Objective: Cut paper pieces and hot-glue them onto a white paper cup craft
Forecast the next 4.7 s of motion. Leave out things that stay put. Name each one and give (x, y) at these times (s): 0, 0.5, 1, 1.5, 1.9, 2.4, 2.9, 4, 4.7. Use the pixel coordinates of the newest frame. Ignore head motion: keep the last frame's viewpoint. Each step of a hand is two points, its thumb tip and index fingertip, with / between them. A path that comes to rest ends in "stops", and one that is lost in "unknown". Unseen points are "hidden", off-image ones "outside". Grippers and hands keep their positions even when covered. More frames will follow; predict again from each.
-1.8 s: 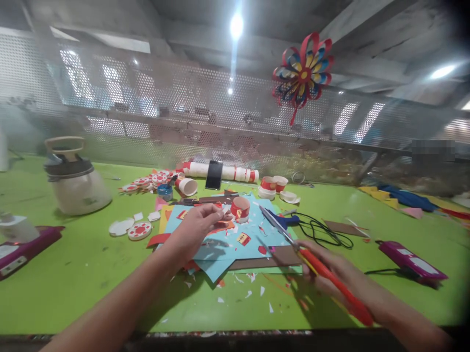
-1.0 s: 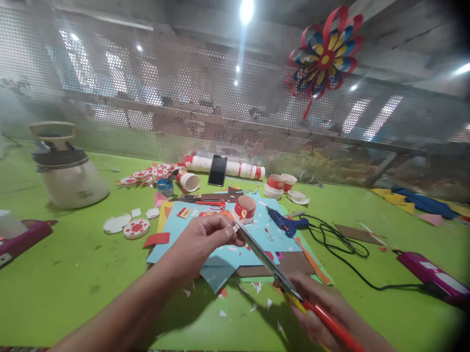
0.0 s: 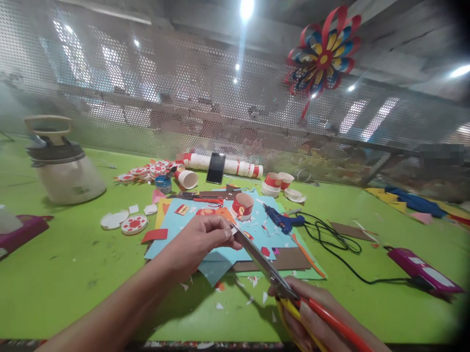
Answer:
scissors with red and yellow handles: (286, 290) (286, 299) (298, 282) (287, 263) (300, 279) stops
small red and white paper strip: (234, 231) (234, 232) (235, 228) (240, 235) (244, 241) (233, 228) (240, 229) (241, 229) (238, 238)
left hand: (238, 233)/(231, 242) (239, 234)/(232, 244) (238, 229)/(236, 240) (243, 233)/(237, 243) (254, 243)/(247, 254) (239, 228)/(238, 242) (244, 231)/(239, 242) (235, 224)/(239, 240) (243, 237)/(242, 251)
right hand: (297, 304)/(269, 294) (287, 315)/(264, 295) (287, 288)/(281, 274) (293, 267)/(288, 255) (249, 243)/(250, 252) (236, 229)/(244, 236) (240, 227)/(246, 234) (243, 226)/(246, 237) (239, 233)/(243, 244)

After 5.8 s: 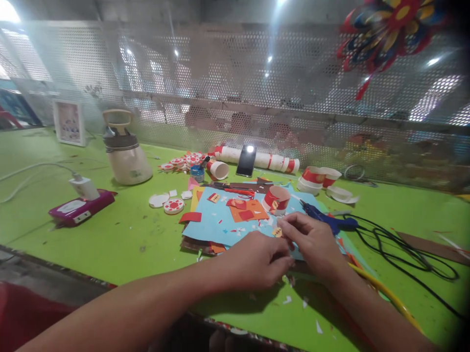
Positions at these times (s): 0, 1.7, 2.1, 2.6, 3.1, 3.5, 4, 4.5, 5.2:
white round paper cup base: (158, 199) (141, 195) (260, 244) (272, 251) (270, 252) (269, 252) (272, 251) (270, 250) (268, 248)
small red and white paper strip: (280, 222) (279, 217) (286, 217) hidden hidden hidden hidden hidden (279, 211)
left hand: (288, 261)/(284, 277) (158, 197)/(151, 180) (268, 253)/(272, 214) (274, 264)/(277, 216) (275, 264)/(278, 219) (277, 262)/(277, 219) (280, 262)/(277, 218) (280, 262)/(279, 222) (263, 255)/(262, 220)
right hand: (277, 221)/(281, 231) (279, 218)/(283, 227) (285, 216)/(289, 225) (274, 238)/(278, 247) (271, 242)/(273, 249) (273, 235)/(281, 249) (273, 233)/(289, 236) (276, 230)/(287, 235) (284, 216)/(280, 221)

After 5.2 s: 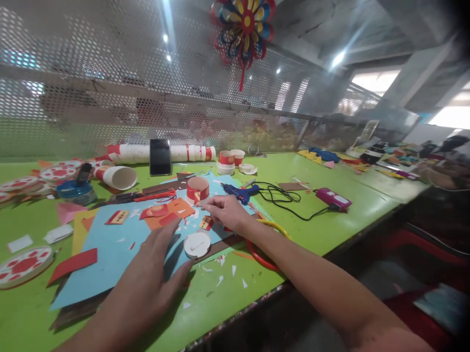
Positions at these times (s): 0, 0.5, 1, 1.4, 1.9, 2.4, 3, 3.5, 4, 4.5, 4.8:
small red and white paper strip: (200, 204) (203, 208) (199, 204) (199, 205) (199, 216) (198, 236) (203, 246) (201, 248) (200, 250) (200, 247) (205, 249)
right hand: (205, 207)/(203, 213) (204, 208)/(202, 213) (204, 206)/(200, 208) (205, 207)/(199, 207) (204, 218)/(198, 218) (207, 234)/(195, 239) (205, 225)/(199, 227) (219, 186)/(220, 189) (266, 186)/(268, 193) (267, 220)/(264, 226) (253, 194)/(244, 188)

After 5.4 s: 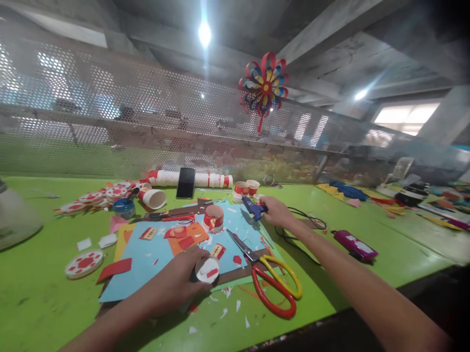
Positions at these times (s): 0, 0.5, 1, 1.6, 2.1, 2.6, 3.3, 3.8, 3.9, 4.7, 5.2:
blue hot glue gun: (254, 208) (266, 204) (236, 251) (233, 258) (232, 258) (233, 258) (233, 258) (237, 252) (238, 247) (254, 218) (245, 216)
small red and white paper strip: (211, 273) (208, 264) (206, 272) stops
left hand: (207, 283)/(213, 264) (207, 275)/(210, 259) (207, 281)/(204, 266) (207, 281)/(201, 273) (206, 281)/(201, 273) (205, 281)/(201, 273) (206, 282)/(200, 275) (204, 281)/(201, 273) (204, 283)/(201, 273) (206, 282)/(206, 258) (205, 283)/(206, 260)
right hand: (266, 213)/(258, 200) (265, 213)/(261, 215) (238, 261)/(241, 262) (236, 265)/(242, 270) (235, 267)/(240, 269) (236, 267)/(238, 267) (236, 267)/(240, 267) (238, 261)/(244, 264) (238, 254)/(245, 259) (254, 226)/(256, 220) (253, 222)/(249, 214)

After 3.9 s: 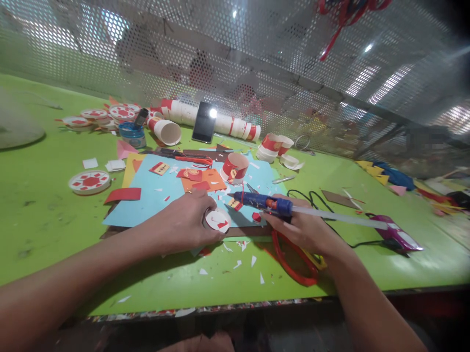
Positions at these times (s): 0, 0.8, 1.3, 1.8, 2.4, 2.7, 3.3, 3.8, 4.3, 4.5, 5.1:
blue hot glue gun: (267, 205) (282, 178) (272, 174) (272, 179) stops
small red and white paper strip: hidden hidden hidden hidden hidden (220, 216) (228, 211) (223, 216) stops
left hand: (220, 233)/(215, 221) (221, 233)/(223, 208) (220, 233)/(222, 210) (220, 233)/(221, 209) (225, 232)/(222, 211) (225, 233)/(222, 214) (224, 233)/(222, 212) (223, 232)/(222, 212) (226, 232)/(222, 215) stops
right hand: (264, 213)/(269, 220) (278, 188)/(282, 181) (279, 183)/(275, 173) (221, 217)/(226, 218) (221, 221)/(226, 229) (224, 220)/(222, 222) (232, 209)/(235, 214) (228, 217)/(225, 223) (220, 216)/(212, 207) (223, 215)/(214, 217) (226, 215)/(213, 213)

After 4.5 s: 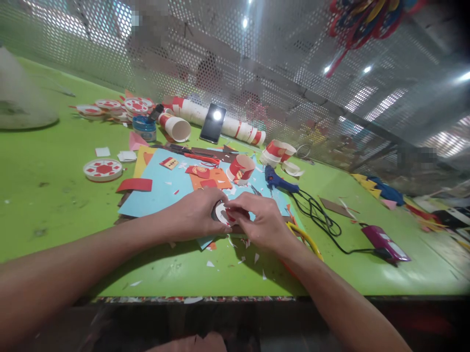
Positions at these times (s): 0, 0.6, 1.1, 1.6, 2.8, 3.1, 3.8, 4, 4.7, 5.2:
small red and white paper strip: (228, 209) (230, 210) (230, 211) (229, 209) (238, 195) (233, 200) (232, 202) stops
right hand: (232, 211)/(223, 212) (235, 211)/(222, 208) (233, 214)/(230, 218) (230, 211)/(226, 208) (240, 196)/(238, 196) (235, 198)/(232, 197) (237, 198)/(233, 199) (238, 199)/(233, 201) (239, 200)/(234, 203) (237, 200)/(232, 197)

